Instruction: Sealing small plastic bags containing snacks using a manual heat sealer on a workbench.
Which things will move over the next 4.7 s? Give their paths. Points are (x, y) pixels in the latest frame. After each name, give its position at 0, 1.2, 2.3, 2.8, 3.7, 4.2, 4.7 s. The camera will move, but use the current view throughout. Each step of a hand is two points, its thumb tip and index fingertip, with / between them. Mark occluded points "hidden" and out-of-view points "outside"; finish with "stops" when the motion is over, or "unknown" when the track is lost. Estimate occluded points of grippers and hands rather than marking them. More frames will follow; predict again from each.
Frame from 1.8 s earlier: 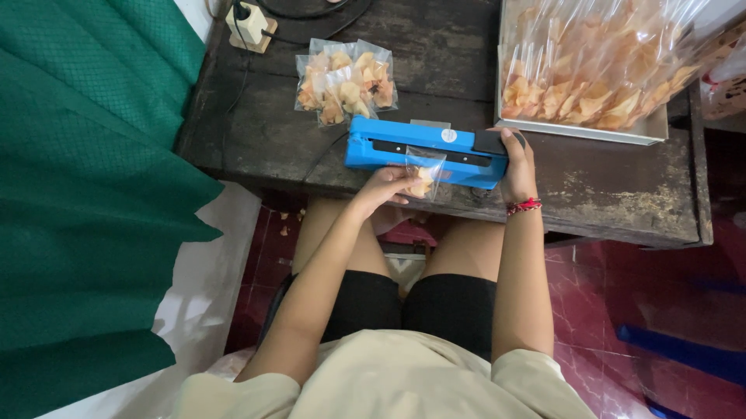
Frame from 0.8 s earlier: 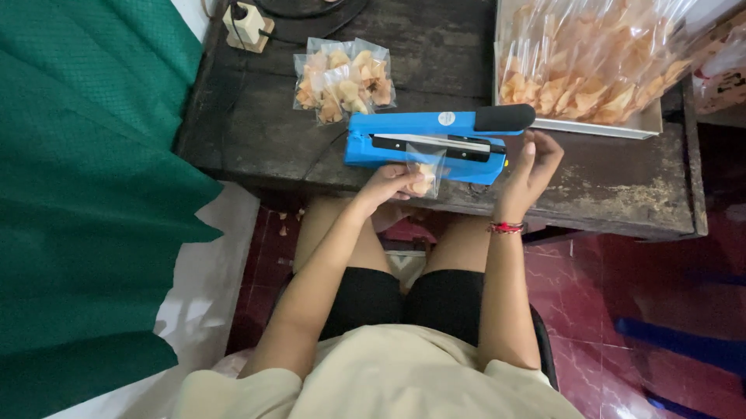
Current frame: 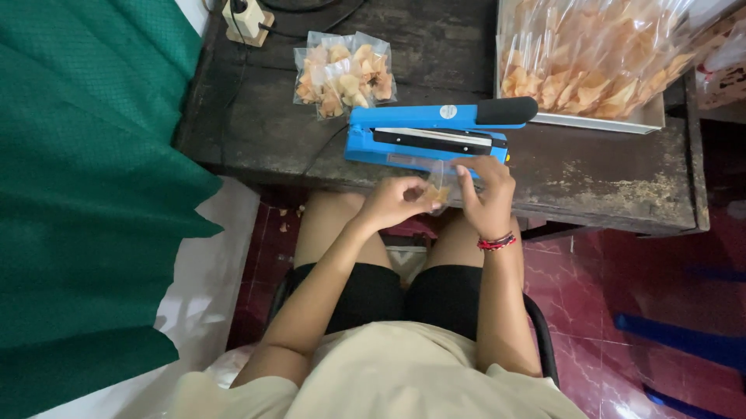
small clear bag of pale chips: (437, 190) (438, 206) (325, 78) (332, 92) (335, 103) stops
small clear bag of orange chips: hidden hidden hidden hidden (572, 41) (459, 156) (456, 185)
left hand: (439, 207)/(434, 192) (440, 221)/(433, 203) (330, 81)/(319, 79) (340, 99)/(319, 94) (353, 131)/(353, 134) (476, 170)/(463, 139) (469, 186)/(465, 171)
right hand: (459, 163)/(450, 165) (473, 168)/(478, 197) (573, 102)/(574, 103) (518, 69)/(542, 59) (595, 30)/(599, 41) (478, 154)/(483, 155) (484, 160)/(481, 166)

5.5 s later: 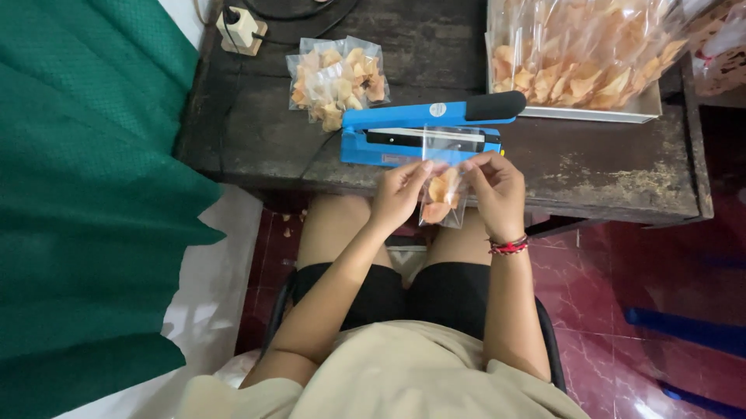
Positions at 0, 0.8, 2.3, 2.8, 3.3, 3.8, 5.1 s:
small clear bag of orange chips: (443, 186) (429, 174) (425, 171) (422, 168) stops
left hand: (432, 164)/(443, 162) (428, 172)/(423, 176) (426, 159)/(419, 176) (419, 156)/(416, 171) (418, 154)/(418, 170) (414, 145)/(418, 164) (428, 165)/(421, 175)
right hand: (468, 163)/(465, 167) (450, 152)/(450, 154) (443, 150)/(449, 152) (521, 77)/(524, 84) (476, 97)/(482, 101) (473, 108)/(477, 111) (475, 110)/(485, 125)

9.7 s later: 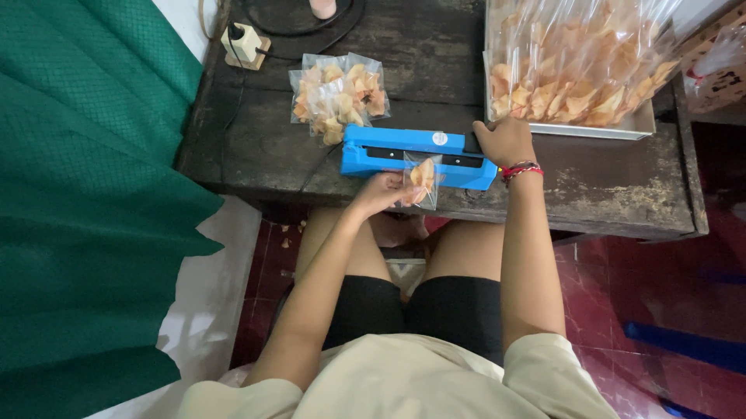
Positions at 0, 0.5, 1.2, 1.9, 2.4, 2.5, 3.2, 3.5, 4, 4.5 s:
small clear bag of orange chips: (421, 180) (422, 181) (421, 181) (421, 180) (421, 180) (421, 181) (421, 181) (423, 181) (429, 185) (442, 210)
left hand: (422, 189)/(416, 188) (422, 189)/(416, 188) (422, 188)/(416, 187) (422, 188)/(417, 188) (421, 190)/(416, 187) (421, 189)/(416, 187) (421, 183)/(418, 184) (430, 191)/(425, 188) (435, 194)/(430, 195) (445, 230)/(443, 217)
right hand: (478, 128)/(483, 141) (477, 127)/(483, 140) (478, 128)/(483, 141) (477, 127)/(483, 141) (478, 128)/(482, 143) (479, 128)/(483, 143) (477, 128)/(483, 141) (476, 127)/(483, 141) (498, 96)/(493, 95) (466, 161)/(464, 168)

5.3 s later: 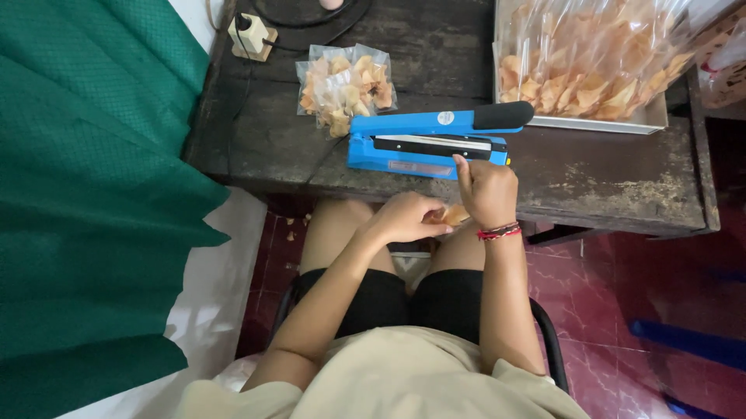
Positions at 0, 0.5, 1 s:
small clear bag of orange chips: (455, 214) (447, 211) (440, 187)
left hand: (452, 231)/(435, 224) (445, 227)/(431, 219) (436, 204)/(439, 192)
right hand: (457, 159)/(473, 191) (473, 158)/(484, 193) (465, 169)/(467, 177)

